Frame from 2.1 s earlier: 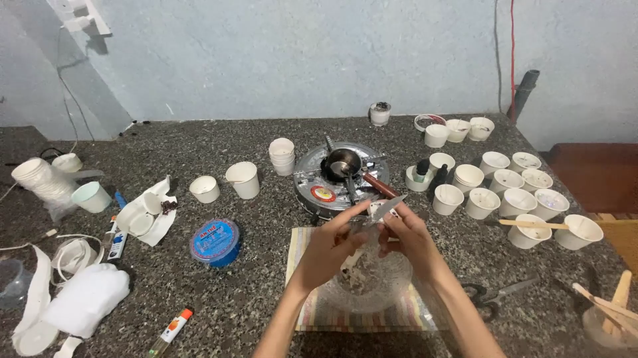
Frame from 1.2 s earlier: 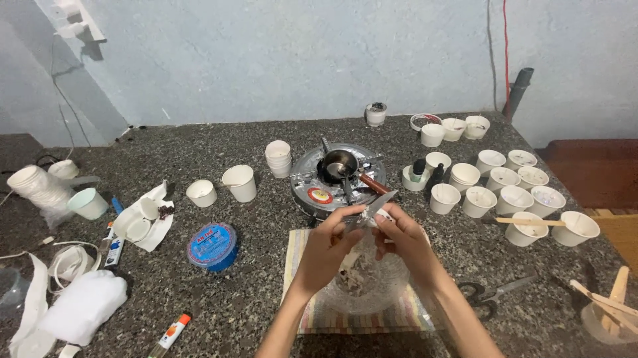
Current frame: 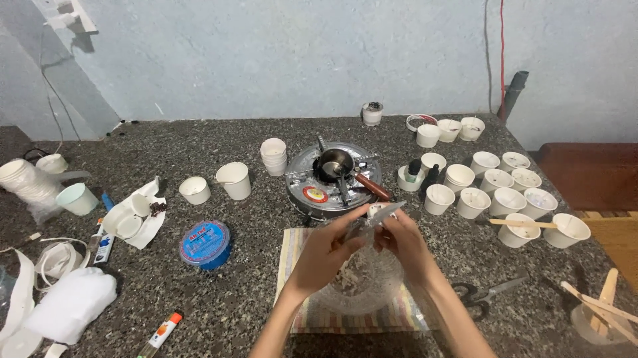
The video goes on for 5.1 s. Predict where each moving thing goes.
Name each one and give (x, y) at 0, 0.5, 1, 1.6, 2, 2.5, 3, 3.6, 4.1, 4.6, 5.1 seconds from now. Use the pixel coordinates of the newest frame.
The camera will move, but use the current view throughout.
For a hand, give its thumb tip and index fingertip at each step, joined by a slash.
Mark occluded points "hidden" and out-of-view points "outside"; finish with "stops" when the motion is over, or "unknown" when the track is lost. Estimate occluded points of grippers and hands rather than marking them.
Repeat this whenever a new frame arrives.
left hand: (364, 238)/(367, 203) (364, 235)/(369, 207) (363, 235)/(368, 213) (362, 232)/(364, 218) (363, 241)/(367, 214) (368, 246)/(372, 211) (369, 244)/(374, 212) (364, 236)/(372, 214) (369, 244)/(373, 213) (364, 241)/(367, 208) (362, 236)/(366, 209)
right hand: (383, 217)/(373, 227) (380, 217)/(373, 223) (379, 221)/(371, 226) (377, 222)/(369, 232) (373, 221)/(369, 235) (383, 211)/(367, 218) (383, 218)/(372, 223) (378, 220)/(376, 232) (381, 215)/(374, 219) (382, 222)/(374, 208) (383, 215)/(372, 204)

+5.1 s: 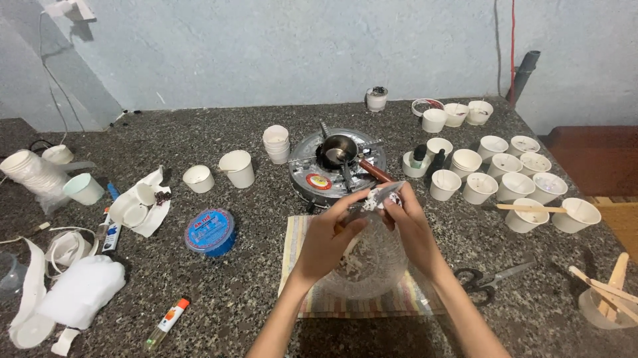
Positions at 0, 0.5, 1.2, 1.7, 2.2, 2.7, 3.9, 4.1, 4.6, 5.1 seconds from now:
right hand: (387, 200)/(376, 188) (386, 200)/(375, 195) (383, 202)/(377, 202) (378, 207)/(379, 194) (382, 198)/(386, 184) (391, 197)/(386, 186) (399, 195)/(399, 185) (397, 195)/(397, 186) (393, 199)/(391, 190) (387, 208)/(381, 198)

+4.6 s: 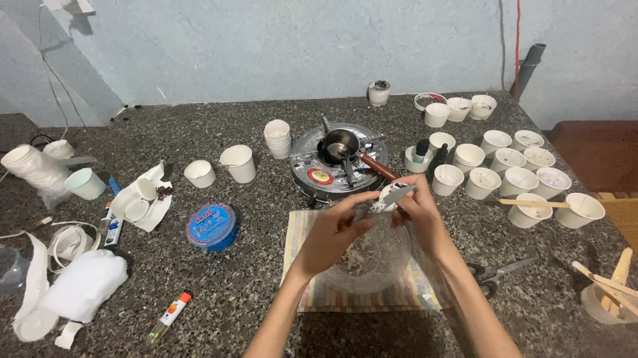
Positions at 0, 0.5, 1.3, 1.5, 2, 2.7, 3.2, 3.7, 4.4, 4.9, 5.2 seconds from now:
small white candle with dark petals: (394, 194) (386, 202) (401, 190) (401, 190) (396, 196) (385, 206) (400, 191) (401, 190) (398, 196) stops

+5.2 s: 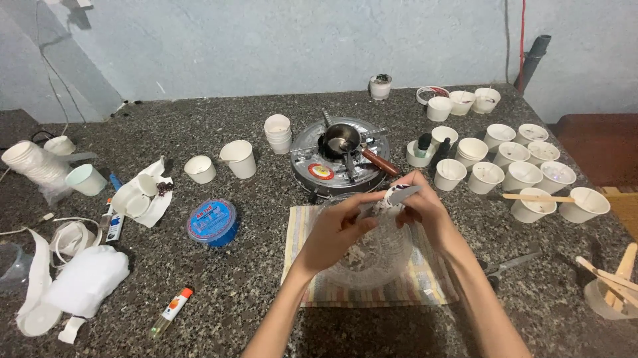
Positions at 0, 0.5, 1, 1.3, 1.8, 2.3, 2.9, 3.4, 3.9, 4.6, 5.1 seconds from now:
knife with yellow handle: (381, 205) (371, 194) (372, 198) (369, 196) (370, 199) (370, 198) (366, 195) (375, 200) (376, 201) (375, 200) (372, 197)
small white candle with dark petals: (397, 195) (389, 194) (390, 192) (390, 194) (390, 189) (387, 193) (379, 200) (386, 192) (387, 194) (385, 200) (381, 202)
left hand: (377, 219)/(382, 199) (368, 208)/(374, 187) (370, 214)/(376, 187) (364, 210)/(372, 187) (370, 212)/(377, 187) (369, 212)/(376, 185) (361, 210)/(369, 185) (373, 216)/(375, 185) (373, 214)/(377, 185) (374, 216)/(378, 191) (372, 212)/(375, 196)
right hand: (398, 194)/(391, 189) (387, 193)/(393, 183) (388, 191)/(389, 175) (386, 193)/(392, 175) (388, 195)/(386, 174) (384, 196)/(380, 178) (380, 201)/(372, 202) (390, 200)/(380, 179) (392, 201)/(380, 186) (388, 204)/(381, 205) (382, 202)/(383, 212)

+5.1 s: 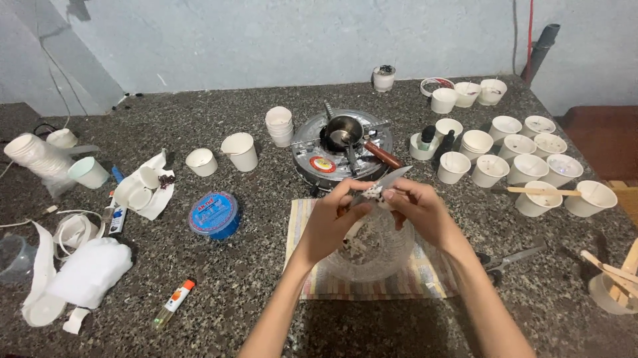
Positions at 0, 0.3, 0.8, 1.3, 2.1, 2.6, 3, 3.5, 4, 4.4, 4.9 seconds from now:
right hand: (384, 195)/(386, 205) (391, 194)/(384, 188) (393, 194)/(378, 181) (389, 191)/(387, 198) (394, 194)/(384, 185) (398, 190)/(388, 182) (393, 186)/(386, 180) (395, 195)/(382, 182) (392, 188)/(384, 184) (396, 185)/(385, 179) (390, 189)/(392, 195)

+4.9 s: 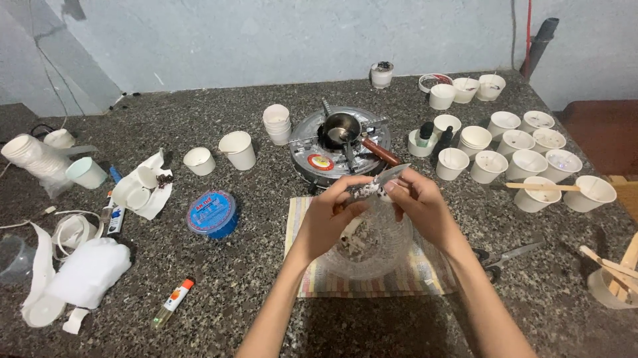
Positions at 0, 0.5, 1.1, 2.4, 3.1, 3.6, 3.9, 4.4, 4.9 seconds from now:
knife with yellow handle: (373, 186) (379, 191) (376, 190) (370, 186) (359, 194) (360, 192) (369, 200) (375, 199) (374, 198)
small white candle with dark petals: (385, 189) (390, 176) (387, 179) (386, 184) (384, 187) (384, 186) (384, 184) (382, 186) (381, 188)
left hand: (367, 201)/(374, 180) (376, 209)/(377, 176) (373, 205)/(376, 175) (368, 199)/(366, 174) (360, 200)/(367, 189) (359, 191)/(371, 180) (365, 211)/(370, 175) (367, 216)/(370, 175) (367, 217)/(372, 180)
right hand: (388, 186)/(389, 192) (394, 182)/(389, 161) (389, 188)/(386, 160) (385, 186)/(382, 171) (382, 198)/(379, 181) (378, 190)/(378, 176) (380, 194)/(378, 176) (389, 193)/(378, 176) (390, 194)/(378, 180)

